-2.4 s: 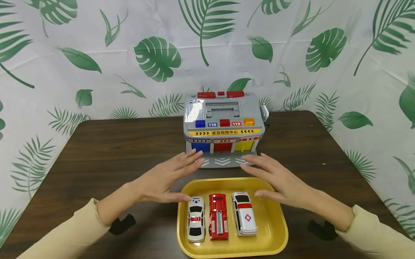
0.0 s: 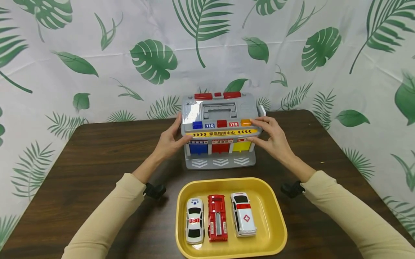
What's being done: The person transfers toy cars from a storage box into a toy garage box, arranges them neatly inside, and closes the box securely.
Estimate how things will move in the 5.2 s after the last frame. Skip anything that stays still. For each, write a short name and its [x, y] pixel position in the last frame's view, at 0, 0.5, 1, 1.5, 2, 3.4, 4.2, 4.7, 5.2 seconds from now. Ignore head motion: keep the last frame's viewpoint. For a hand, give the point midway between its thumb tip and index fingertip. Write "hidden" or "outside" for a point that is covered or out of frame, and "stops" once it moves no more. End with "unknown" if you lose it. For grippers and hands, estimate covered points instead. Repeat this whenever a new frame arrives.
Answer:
right hand: [252, 131] [252, 131] [252, 131] [253, 131] [255, 131] [249, 204] [244, 207] stops

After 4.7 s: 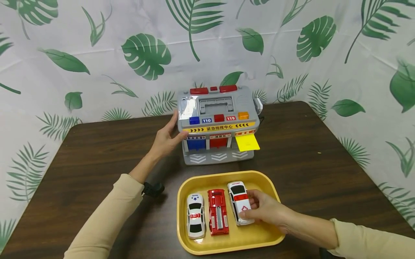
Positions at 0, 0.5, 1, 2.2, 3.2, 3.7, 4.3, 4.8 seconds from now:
white toy ambulance: [241, 203] [240, 202] [240, 186] [269, 151] [252, 157] [249, 156] [246, 155] [245, 154]
right hand: [242, 205] [242, 203] [244, 186] [273, 151] [254, 152] [251, 150] stops

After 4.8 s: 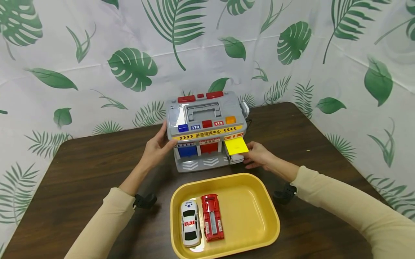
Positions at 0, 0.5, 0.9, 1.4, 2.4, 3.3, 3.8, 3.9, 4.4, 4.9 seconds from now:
right hand: [243, 151] [245, 150] [245, 147] [244, 144] [251, 141] [244, 140] [241, 142] [240, 142] stops

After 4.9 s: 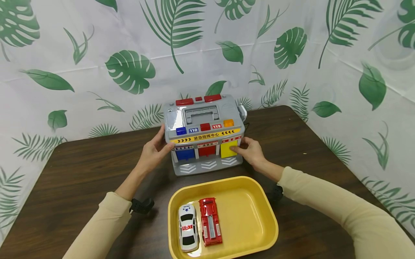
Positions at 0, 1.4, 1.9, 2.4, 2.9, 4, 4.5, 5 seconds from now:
right hand: [235, 145] [236, 146] [236, 146] [237, 146] [236, 146] [238, 143] [255, 134] [253, 120]

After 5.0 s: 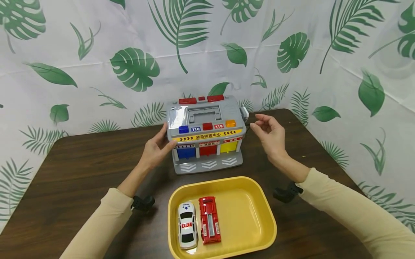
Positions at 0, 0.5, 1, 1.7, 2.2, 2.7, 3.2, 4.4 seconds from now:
right hand: [255, 121] [231, 127] [217, 133] [212, 134] stops

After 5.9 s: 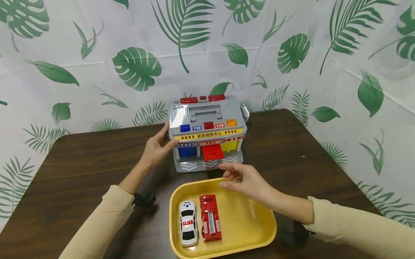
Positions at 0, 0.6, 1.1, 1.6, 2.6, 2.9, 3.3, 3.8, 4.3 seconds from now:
red toy fire truck: [210, 218] [210, 218] [210, 218] [210, 218] [209, 224] [209, 222] [211, 218] [216, 200] [231, 168]
right hand: [221, 176] [217, 206] [215, 209] [213, 212] [212, 214] [210, 212] [212, 207] [219, 189] [235, 158]

